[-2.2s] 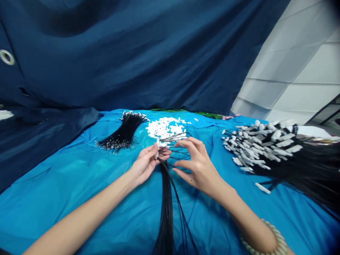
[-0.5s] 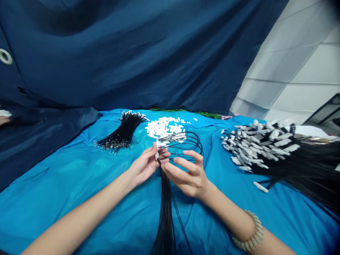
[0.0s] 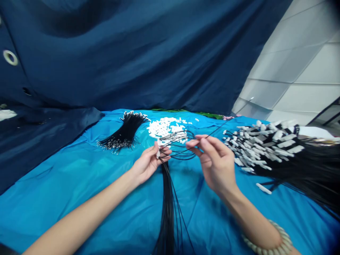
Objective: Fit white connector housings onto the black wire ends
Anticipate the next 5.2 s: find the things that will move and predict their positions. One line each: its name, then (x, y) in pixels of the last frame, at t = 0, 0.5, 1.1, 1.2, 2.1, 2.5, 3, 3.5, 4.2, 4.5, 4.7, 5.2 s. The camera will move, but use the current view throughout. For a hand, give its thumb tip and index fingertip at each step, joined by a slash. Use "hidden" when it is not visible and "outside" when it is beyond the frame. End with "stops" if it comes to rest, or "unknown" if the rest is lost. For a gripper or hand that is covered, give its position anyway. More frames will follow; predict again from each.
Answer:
left hand: (158, 143)/(164, 147) (160, 144)/(166, 149) (162, 145)/(168, 150) (163, 145)/(169, 150) (166, 148)/(171, 152) (165, 148)/(170, 152) (165, 148)/(169, 151) (160, 144)/(166, 147) (159, 143)/(166, 148) (158, 143)/(165, 148) (161, 145)/(167, 149) (162, 145)/(168, 151)
right hand: (203, 141)/(197, 138) (177, 158)/(173, 156) (176, 156)/(172, 156) (176, 157)/(172, 156) (176, 156)/(172, 157) (175, 157)/(171, 157) (174, 158)/(170, 159) (176, 162)/(167, 156) (174, 165)/(168, 163) (224, 131)/(218, 125) (190, 148)/(184, 144) (180, 156)/(175, 156)

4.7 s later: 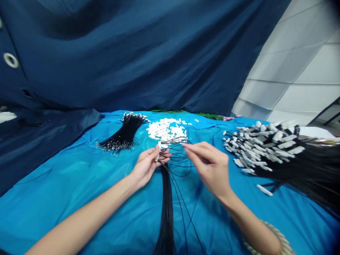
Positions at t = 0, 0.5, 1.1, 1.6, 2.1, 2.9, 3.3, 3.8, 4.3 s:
left hand: (161, 146)/(167, 150) (161, 146)/(168, 152) (162, 147)/(167, 152) (162, 147)/(167, 152) (163, 149)/(167, 152) (166, 152)/(169, 156) (166, 151)/(170, 155) (164, 149)/(169, 154) (157, 144)/(162, 148)
right hand: (190, 150)/(184, 146) (179, 158)/(174, 158) (179, 158)/(175, 159) (178, 158)/(175, 160) (179, 157)/(176, 161) (174, 160)/(170, 163) (173, 160)/(170, 159) (178, 159)/(172, 155) (173, 174)/(166, 173)

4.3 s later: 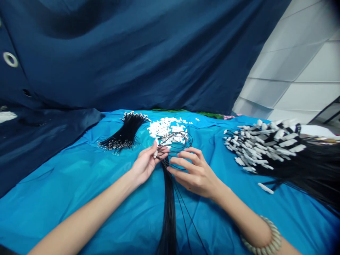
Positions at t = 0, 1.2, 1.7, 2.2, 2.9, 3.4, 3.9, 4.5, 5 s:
small bunch of black wires with white connectors: (170, 147) (174, 150) (174, 150) (176, 150) (177, 151) (173, 148) stops
left hand: (158, 143)/(164, 146) (162, 145)/(169, 150) (163, 145)/(169, 150) (164, 147)/(167, 152) (168, 151)/(172, 155) (161, 144)/(167, 148) (160, 144)/(166, 148) (163, 145)/(167, 150) (164, 147)/(167, 152)
right hand: (175, 172)/(168, 171) (184, 156)/(180, 157) (184, 154)/(181, 156) (183, 154)/(181, 159) (179, 160)/(174, 160) (176, 172)/(164, 172) (215, 136)/(208, 130) (184, 155)/(180, 158) (183, 154)/(181, 159)

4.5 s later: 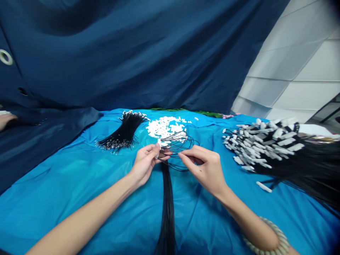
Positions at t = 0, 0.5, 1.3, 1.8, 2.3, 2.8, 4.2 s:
left hand: (161, 145)/(166, 149) (162, 146)/(166, 152) (163, 148)/(166, 151) (166, 151)/(168, 154) (167, 149)/(169, 155) (168, 151)/(168, 157) (167, 152)/(168, 158)
right hand: (182, 155)/(179, 158) (182, 154)/(180, 158) (181, 154)/(181, 159) (176, 158)/(172, 160) (174, 157)/(169, 158) (174, 155)/(170, 158) (172, 157)/(168, 162)

